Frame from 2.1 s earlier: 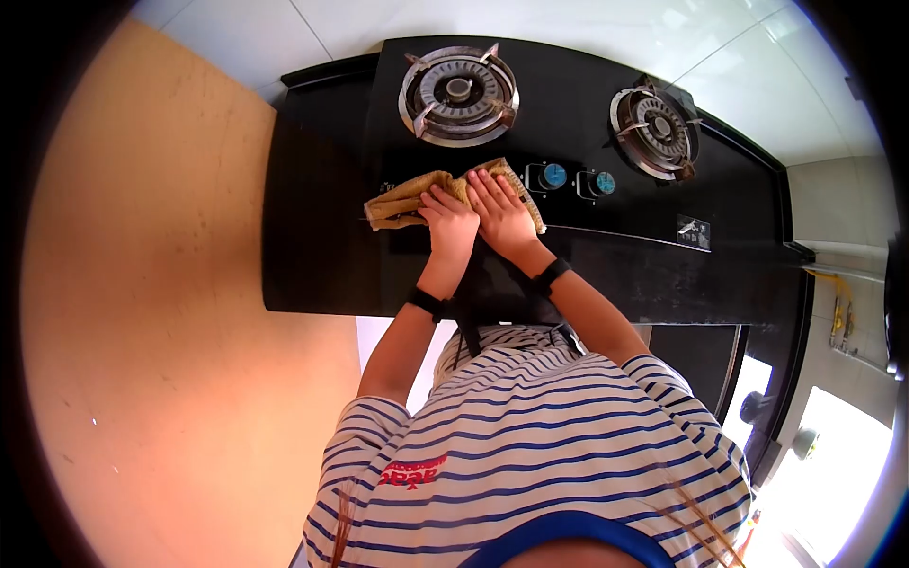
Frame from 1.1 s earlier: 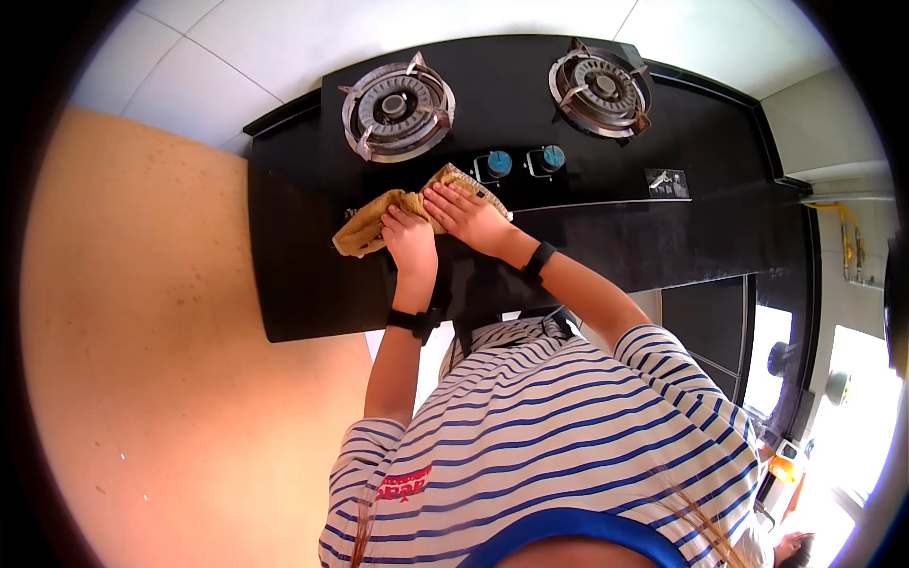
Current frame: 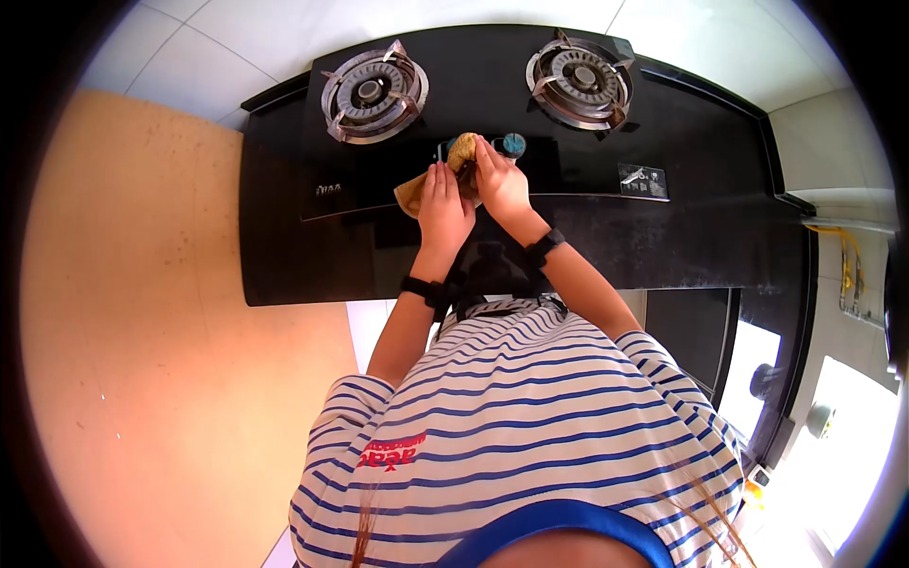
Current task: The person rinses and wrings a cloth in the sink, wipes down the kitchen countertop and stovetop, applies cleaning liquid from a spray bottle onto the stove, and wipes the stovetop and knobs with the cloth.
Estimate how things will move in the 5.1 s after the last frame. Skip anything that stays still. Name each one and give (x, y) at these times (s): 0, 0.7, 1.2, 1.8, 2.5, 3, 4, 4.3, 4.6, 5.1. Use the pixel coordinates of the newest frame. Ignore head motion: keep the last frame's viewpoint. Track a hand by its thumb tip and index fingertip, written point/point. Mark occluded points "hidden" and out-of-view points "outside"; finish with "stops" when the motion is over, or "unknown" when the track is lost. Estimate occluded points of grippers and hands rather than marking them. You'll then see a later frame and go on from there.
yellow-brown cloth: (452, 170) (457, 187) (455, 190) (489, 143) (494, 160) (523, 173) (526, 167) (522, 219) (516, 206) (460, 120)
left hand: (460, 196)/(446, 166) (451, 205)/(452, 180) (450, 203)/(452, 176) (472, 156)/(477, 133) (474, 186)/(485, 174) (504, 210)/(512, 178) (502, 198)/(518, 165) (487, 233)/(504, 213) (470, 225)/(488, 204) (418, 153)/(419, 139)
right hand: (480, 167)/(475, 139) (481, 179)/(467, 136) (486, 192)/(463, 159) (498, 156)/(503, 126) (519, 181)/(502, 162) (550, 192)/(546, 165) (540, 159)/(534, 138) (545, 211)/(538, 195) (552, 196)/(536, 178) (498, 115)/(481, 102)

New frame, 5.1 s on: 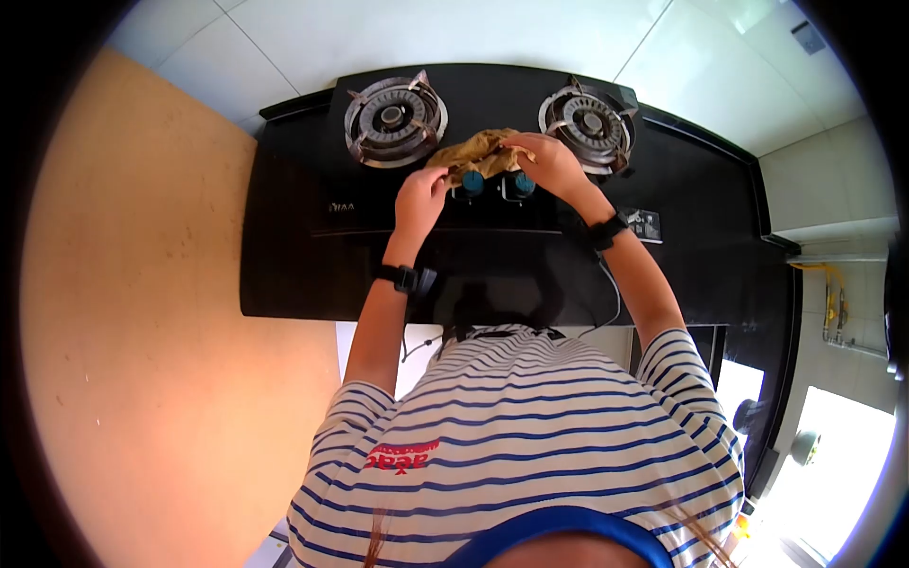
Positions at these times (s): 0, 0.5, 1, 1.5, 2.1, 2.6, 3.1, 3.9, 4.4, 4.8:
yellow-brown cloth: (483, 153) (485, 157) (486, 122) (484, 93) (487, 121) (515, 129) (572, 156) (646, 196) (648, 182) (633, 197)
left hand: (440, 180)/(442, 166) (460, 177)/(463, 169) (500, 158)/(485, 137) (513, 145)/(490, 117) (497, 146)/(492, 153) (512, 128)/(498, 153) (563, 138)/(544, 148) (621, 223)/(625, 195) (638, 210)/(640, 183) (615, 223)/(623, 200)
right hand: (519, 153)/(505, 139) (505, 169)/(506, 150) (497, 113)/(510, 105) (495, 71)/(505, 66) (504, 119)/(507, 112) (534, 155)/(530, 146) (589, 184)/(588, 171) (642, 215)/(636, 194) (660, 185)/(652, 163) (646, 208)/(638, 188)

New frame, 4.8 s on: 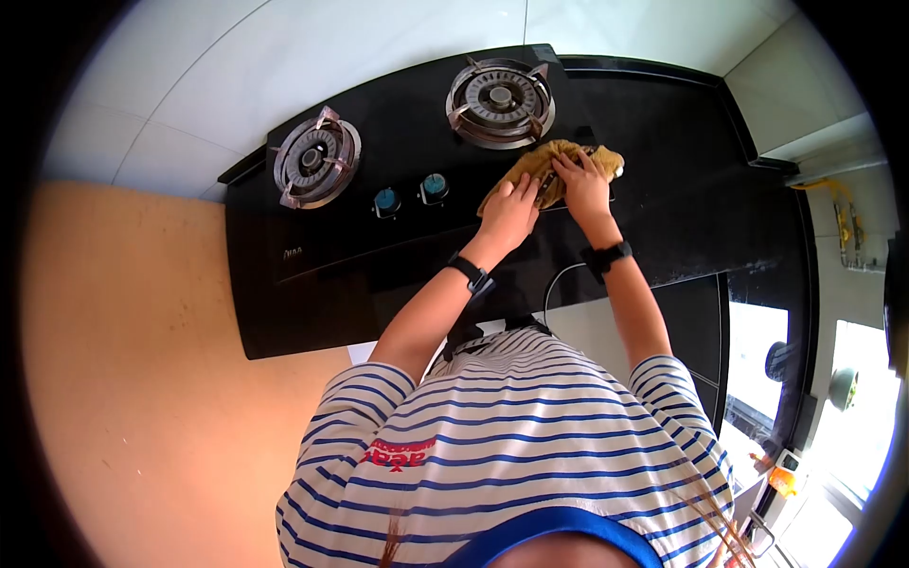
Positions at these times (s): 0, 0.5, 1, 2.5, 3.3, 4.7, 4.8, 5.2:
yellow-brown cloth: (548, 170) (470, 242) (351, 276) (264, 162) (273, 196) (302, 278) (298, 271) (326, 255)
left hand: (532, 205)/(535, 179) (451, 269)/(453, 244) (334, 302)/(330, 283) (258, 195)/(252, 174) (259, 222)/(260, 210) (265, 285)/(266, 275) (258, 271)/(259, 270) (311, 272)/(297, 251)
right hand: (569, 178)/(554, 158) (501, 256)/(486, 234) (378, 285)/(361, 268) (249, 178)/(265, 155) (261, 210)/(261, 184) (359, 263)/(346, 248) (351, 260)/(335, 244) (365, 260)/(347, 240)

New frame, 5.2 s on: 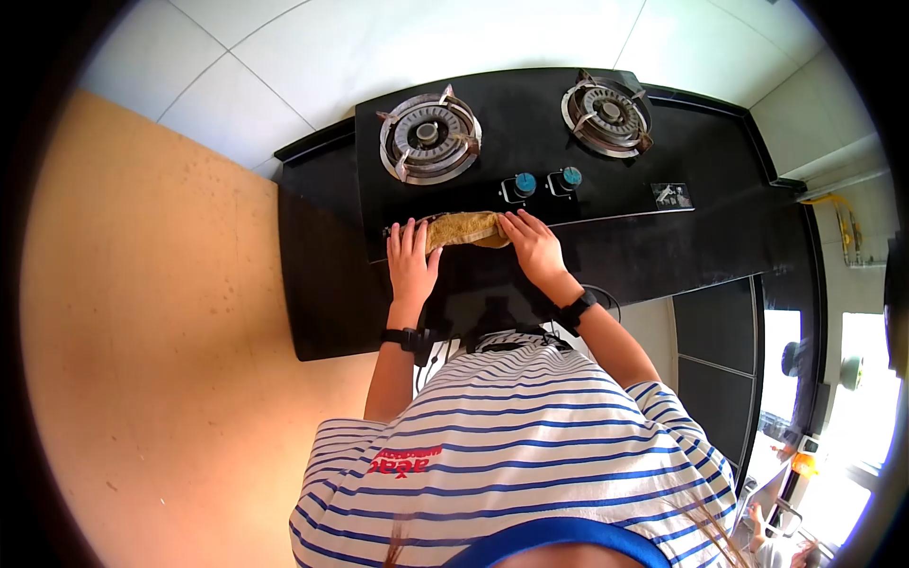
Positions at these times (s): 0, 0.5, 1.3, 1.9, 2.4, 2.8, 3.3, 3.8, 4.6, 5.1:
yellow-brown cloth: (466, 229) (421, 170) (398, 93) (435, 84) (456, 87) (469, 94) (509, 79) (582, 37) (588, 44) (564, 80)
left hand: (436, 249)/(424, 222) (356, 199)/(356, 167) (365, 105)/(372, 89) (403, 71)/(419, 81) (406, 84)/(416, 85) (399, 95)/(406, 97) (398, 99)/(406, 100) (452, 91)/(444, 73) (554, 71)/(558, 46) (547, 110)/(550, 91)
right hand: (515, 238)/(503, 213) (503, 155)/(469, 134) (424, 77)/(406, 80) (479, 85)/(461, 86) (497, 106)/(484, 99) (505, 104)/(500, 98) (544, 64)/(542, 59) (598, 8)/outside (619, 25)/(604, 19) (592, 64)/(583, 70)

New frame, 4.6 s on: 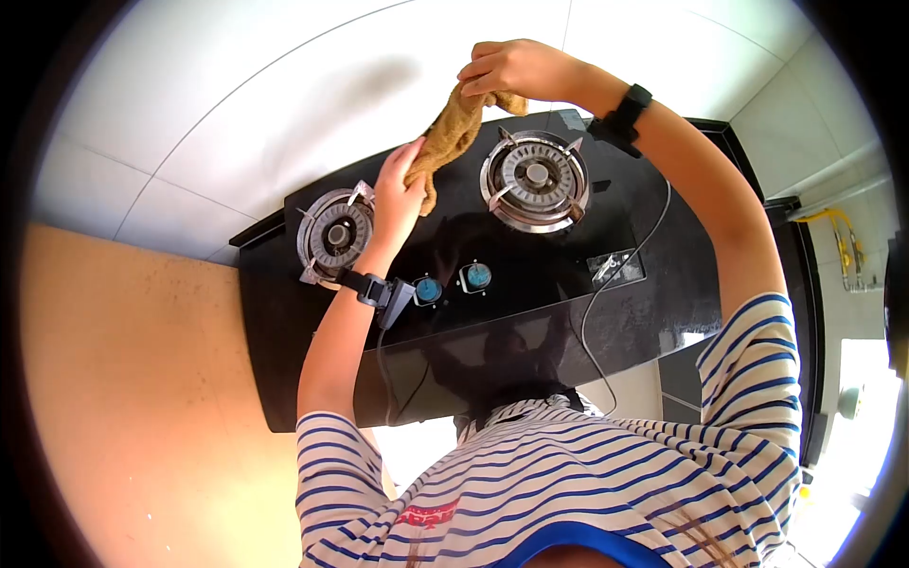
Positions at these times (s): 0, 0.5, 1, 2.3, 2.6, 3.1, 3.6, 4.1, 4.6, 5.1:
yellow-brown cloth: (454, 128) (470, 149) (490, 133) (550, 129) (549, 118) (538, 106) (584, 85) (592, 345) (563, 289) (566, 276)
left hand: (422, 172)/(421, 139) (452, 192)/(456, 166) (459, 164)/(473, 143) (500, 141)/(507, 119) (499, 129)/(507, 114) (498, 103)/(495, 93) (536, 61)/(529, 50) (518, 312)/(534, 330) (522, 335)/(503, 300) (512, 324)/(510, 295)
right hand: (491, 88)/(466, 88) (503, 120)/(494, 129) (527, 121)/(513, 125) (607, 148)/(591, 142) (594, 120)/(583, 120) (588, 108)/(575, 105) (646, 115)/(634, 96) (662, 329)/(653, 305) (597, 295)/(603, 260) (522, 290)/(512, 260)

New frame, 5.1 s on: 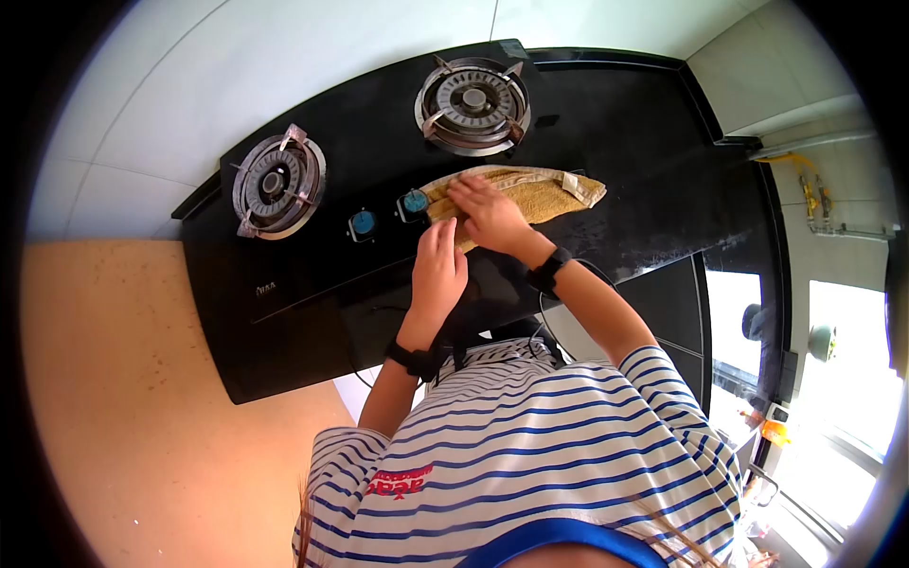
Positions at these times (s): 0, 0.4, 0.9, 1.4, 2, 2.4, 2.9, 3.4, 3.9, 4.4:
yellow-brown cloth: (514, 196) (562, 193) (549, 196) (558, 199) (522, 180) (521, 206) (525, 199) (511, 182) (550, 209) (558, 259)
left hand: (457, 248)/(453, 217) (540, 231)/(531, 198) (513, 203)/(497, 172) (534, 227)/(516, 194) (475, 179)/(453, 155) (483, 208)/(466, 191) (483, 201)/(464, 179) (472, 181)/(453, 162) (521, 245)/(513, 225) (518, 278)/(527, 259)
right hand: (468, 214)/(456, 183) (550, 209)/(542, 183) (511, 192)/(491, 166) (527, 213)/(510, 192) (468, 170)/(451, 151) (479, 204)/(465, 190) (480, 198)/(462, 177) (466, 180)/(451, 166) (527, 237)/(510, 219) (577, 244)/(568, 230)

